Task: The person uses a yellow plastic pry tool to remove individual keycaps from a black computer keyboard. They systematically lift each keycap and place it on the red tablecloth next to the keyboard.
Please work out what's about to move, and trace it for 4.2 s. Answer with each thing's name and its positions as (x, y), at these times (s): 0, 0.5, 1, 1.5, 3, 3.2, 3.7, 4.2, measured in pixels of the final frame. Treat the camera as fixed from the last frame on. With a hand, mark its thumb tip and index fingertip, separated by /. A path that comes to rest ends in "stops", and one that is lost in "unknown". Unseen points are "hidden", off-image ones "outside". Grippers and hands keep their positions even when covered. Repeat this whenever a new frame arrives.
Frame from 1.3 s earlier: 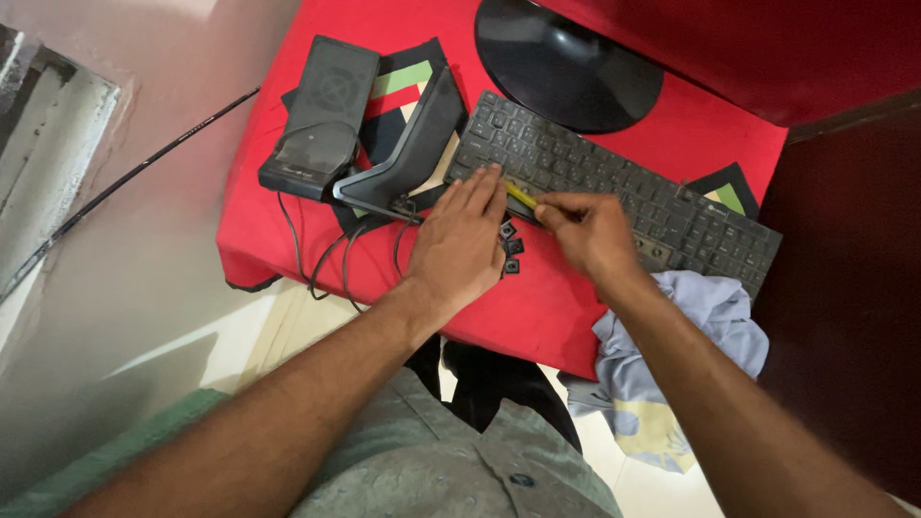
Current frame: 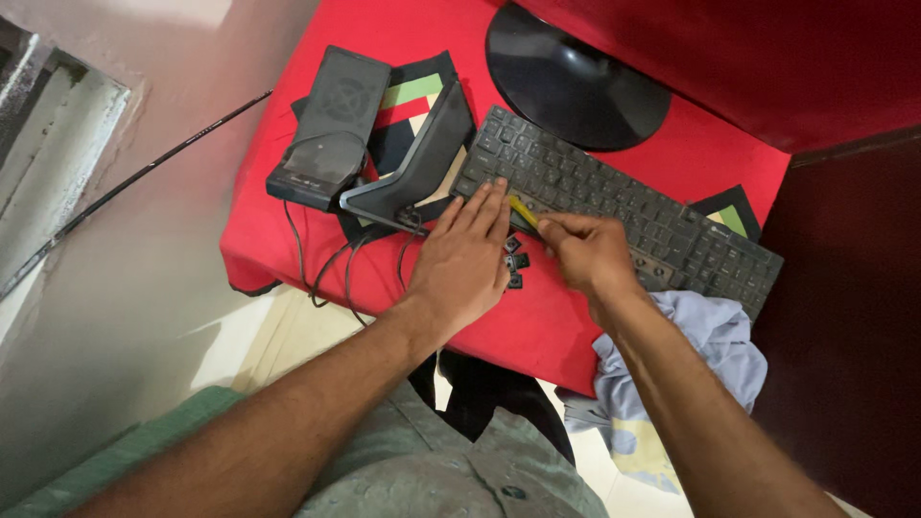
yellow plastic pry tool: (525, 213) (534, 194) (526, 190) (521, 189) (525, 185) (523, 188) (534, 192) (531, 202)
right hand: (544, 227)/(537, 224) (559, 203)/(558, 194) (550, 192)/(567, 186) (547, 188)/(555, 166) (529, 190)/(556, 182) (541, 191)/(556, 165) (546, 203)/(548, 202) (558, 202)/(572, 190)

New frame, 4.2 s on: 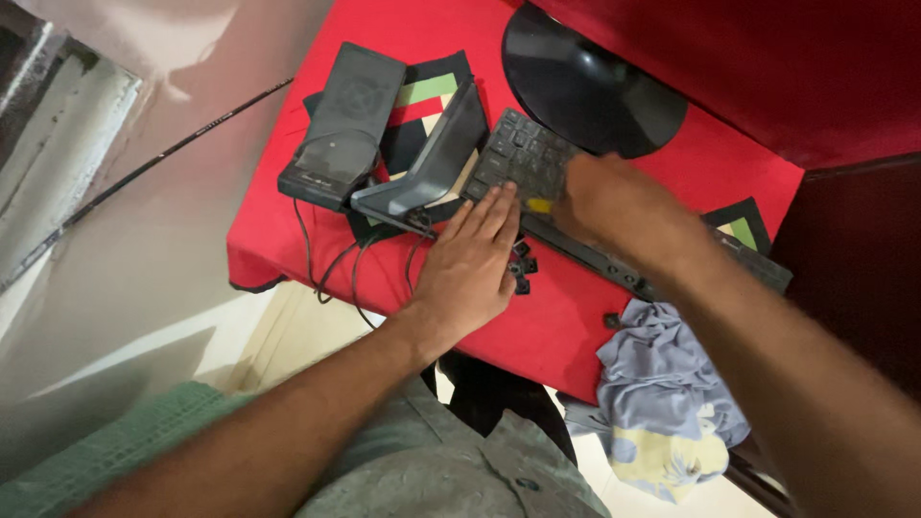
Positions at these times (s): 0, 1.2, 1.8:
right hand: (569, 206)/(583, 195) (548, 192)/(547, 184) (548, 219)/(559, 216)

